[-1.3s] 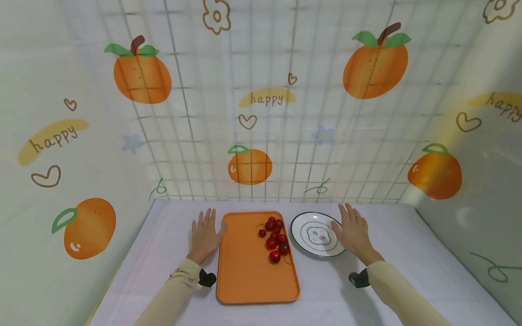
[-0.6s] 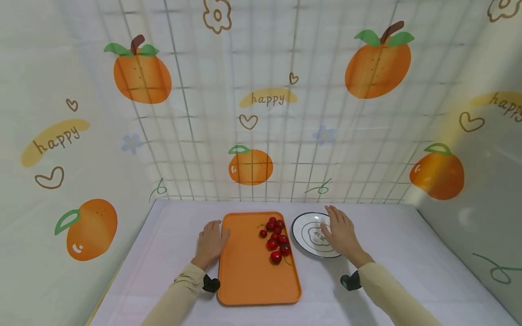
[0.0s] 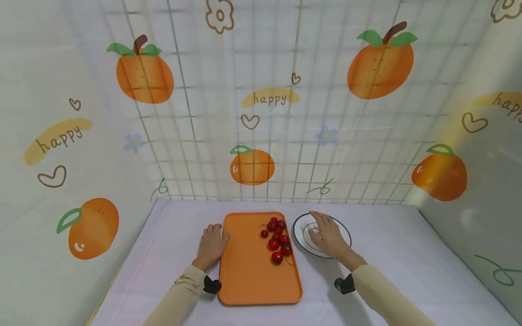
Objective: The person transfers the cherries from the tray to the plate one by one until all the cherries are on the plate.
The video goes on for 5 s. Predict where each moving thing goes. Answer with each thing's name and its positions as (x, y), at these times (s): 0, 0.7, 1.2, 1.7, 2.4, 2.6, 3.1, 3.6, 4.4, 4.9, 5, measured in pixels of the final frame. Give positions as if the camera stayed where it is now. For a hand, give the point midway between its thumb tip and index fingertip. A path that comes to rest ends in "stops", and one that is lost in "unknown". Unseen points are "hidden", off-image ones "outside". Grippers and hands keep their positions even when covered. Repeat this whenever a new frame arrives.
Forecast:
red cherry: (284, 240) (284, 240) (284, 240) (284, 238) (285, 239) (285, 239) (289, 231) (306, 229) (310, 234) stops
right hand: (325, 218) (305, 228) (299, 232) (299, 233) (299, 235) (299, 235) (304, 225) (318, 226) (322, 231) (318, 228) (315, 228)

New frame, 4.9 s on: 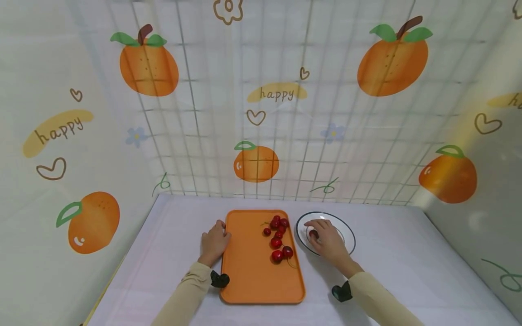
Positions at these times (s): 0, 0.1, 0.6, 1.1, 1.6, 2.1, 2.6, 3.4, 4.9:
dark red cherry: (287, 252) (287, 252) (287, 252) (287, 252) (285, 253) (286, 252) (289, 244) (305, 226) (306, 231)
right hand: (322, 228) (319, 227) (308, 233) (303, 239) (300, 242) (300, 246) (303, 241) (318, 223) (321, 227)

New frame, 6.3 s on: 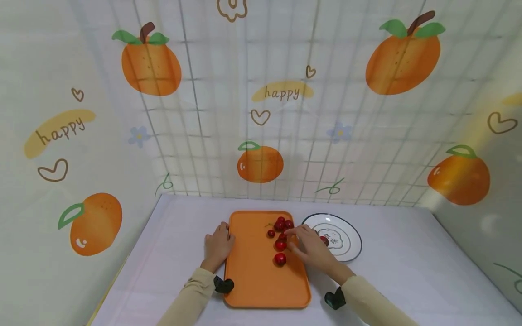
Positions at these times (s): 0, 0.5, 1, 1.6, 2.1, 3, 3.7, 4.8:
large red cherry: (280, 259) (280, 259) (280, 260) (279, 255) (280, 252) (298, 231) (317, 225) (321, 229)
right hand: (303, 237) (294, 243) (292, 248) (290, 253) (293, 250) (311, 229) (330, 222) (335, 226)

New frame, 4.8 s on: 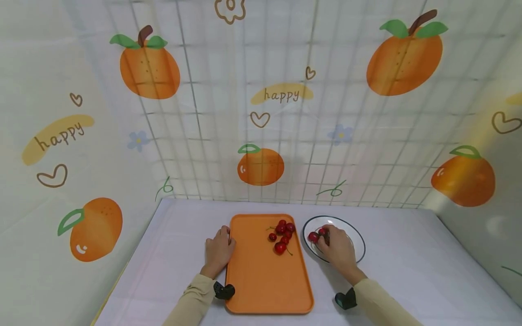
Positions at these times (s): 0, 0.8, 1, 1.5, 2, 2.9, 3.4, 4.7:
right hand: (337, 229) (335, 230) (333, 229) (322, 229) (312, 238) (304, 248) (307, 247) (310, 247)

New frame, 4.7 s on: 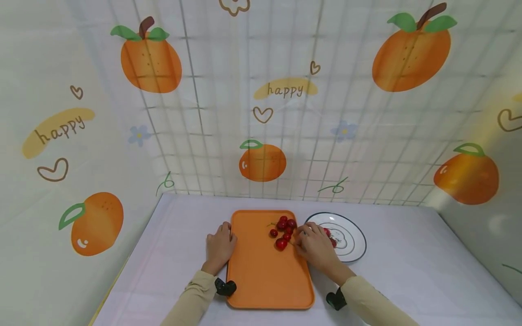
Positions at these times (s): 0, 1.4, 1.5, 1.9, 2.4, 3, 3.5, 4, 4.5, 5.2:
small red cherry: (286, 237) (286, 237) (286, 237) (286, 237) (286, 237) (284, 237) (286, 238) (287, 238) (291, 245) (292, 247)

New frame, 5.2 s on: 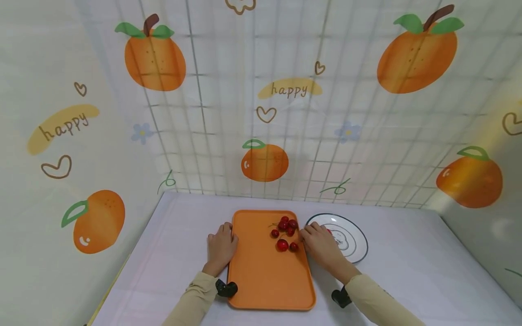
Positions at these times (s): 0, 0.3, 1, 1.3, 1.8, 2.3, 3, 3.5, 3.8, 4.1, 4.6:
small red cherry: (294, 247) (298, 249) (298, 249) (297, 241) (305, 225) (319, 223) (320, 228) stops
right hand: (316, 236) (316, 237) (316, 238) (318, 232) (330, 221) (342, 222) (337, 223) (333, 221) (325, 221) (308, 232) (297, 240)

